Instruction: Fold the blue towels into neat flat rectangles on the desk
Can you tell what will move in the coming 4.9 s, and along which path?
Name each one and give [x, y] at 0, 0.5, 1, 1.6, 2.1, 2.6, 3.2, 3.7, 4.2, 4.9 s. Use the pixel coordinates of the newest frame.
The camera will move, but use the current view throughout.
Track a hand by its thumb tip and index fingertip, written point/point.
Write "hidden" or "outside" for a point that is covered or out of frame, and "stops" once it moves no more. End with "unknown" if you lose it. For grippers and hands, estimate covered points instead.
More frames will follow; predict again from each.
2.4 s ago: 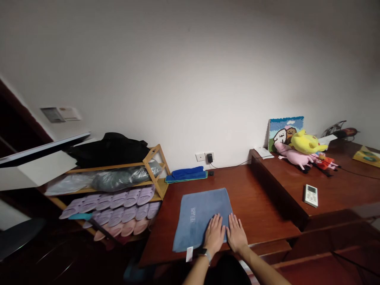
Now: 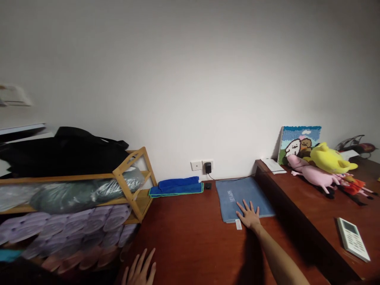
bright royal blue towel: [178, 184] [178, 184] [177, 187] [173, 195] [197, 277] outside outside outside outside outside
left hand: [152, 268]/[152, 250] [152, 270]/[153, 252] [151, 275]/[155, 256] [151, 272]/[154, 253] [198, 280]/[199, 281] outside outside outside outside/[83, 256] outside
right hand: [237, 212]/[238, 203] [227, 209]/[225, 204] [194, 185]/[195, 184] [190, 189]/[189, 187] [223, 284]/[226, 275] outside outside outside [349, 225]/[346, 223] outside

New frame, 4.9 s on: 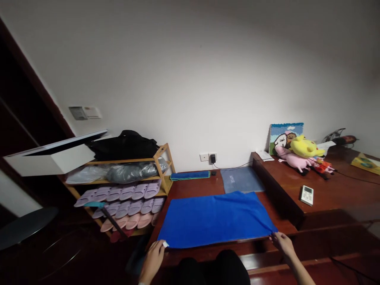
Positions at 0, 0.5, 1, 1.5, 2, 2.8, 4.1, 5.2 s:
left hand: [163, 244]/[168, 243] [160, 243]/[164, 245] [157, 246]/[161, 243] [178, 211]/[178, 204] [177, 209]/[176, 203] [177, 209]/[174, 202] stops

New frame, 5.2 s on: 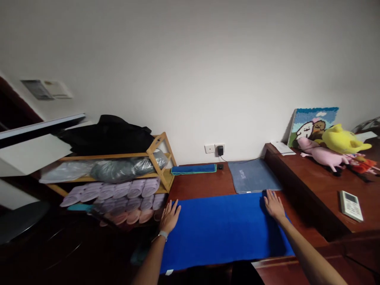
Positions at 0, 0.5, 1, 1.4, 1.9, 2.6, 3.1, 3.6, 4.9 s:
left hand: [178, 207]/[176, 200] [186, 236]/[187, 223] [187, 235]/[186, 221] [186, 235]/[186, 222] [186, 235]/[186, 221] [183, 208]/[181, 199] stops
right hand: [264, 198]/[266, 191] [196, 238]/[199, 222] [285, 228]/[287, 217] [227, 227]/[229, 212] [255, 209]/[258, 199] [219, 205]/[219, 195] [268, 198]/[268, 191] [203, 211]/[204, 201] [247, 204]/[249, 195]

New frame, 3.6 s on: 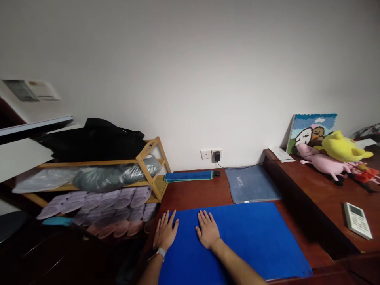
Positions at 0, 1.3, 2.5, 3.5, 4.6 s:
left hand: [176, 220]/[174, 210] [176, 220]/[174, 210] [176, 220]/[175, 210] [172, 220]/[171, 211] [168, 250]/[167, 235]
right hand: [197, 224]/[199, 212] [246, 216]/[248, 206] [270, 211]/[270, 203] [282, 232]/[284, 220] [278, 211]/[276, 204]

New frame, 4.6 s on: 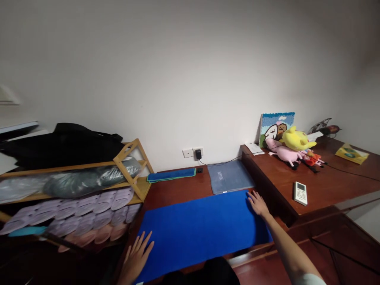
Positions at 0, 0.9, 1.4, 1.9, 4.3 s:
bright royal blue towel: [201, 232] [201, 229] [190, 233] [159, 247] [131, 266]
right hand: [249, 198]/[249, 193] [248, 197]/[247, 192] [236, 186]/[237, 189] [152, 201]/[151, 202] [149, 213]/[150, 213]

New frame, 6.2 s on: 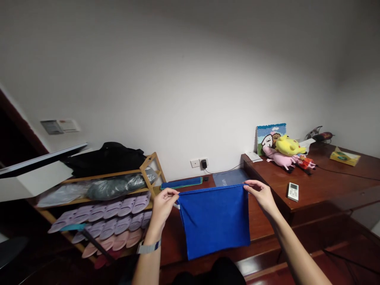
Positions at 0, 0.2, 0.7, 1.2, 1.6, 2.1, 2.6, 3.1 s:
bright royal blue towel: [215, 219] [213, 207] [210, 226] [203, 231] [205, 234] [203, 237] [199, 233] [203, 215]
left hand: [178, 195]/[177, 195] [175, 197]/[174, 196] [171, 202]/[169, 200] [171, 224]/[170, 224] [176, 227]/[173, 227] [179, 226]/[177, 228] [168, 222]/[167, 222] [165, 202]/[162, 198]
right hand: [244, 186]/[244, 183] [247, 186]/[247, 183] [241, 180]/[241, 178] [214, 208]/[213, 205] [228, 231]/[229, 232] [208, 202]/[209, 201] [213, 198]/[216, 198] [237, 186]/[235, 183]

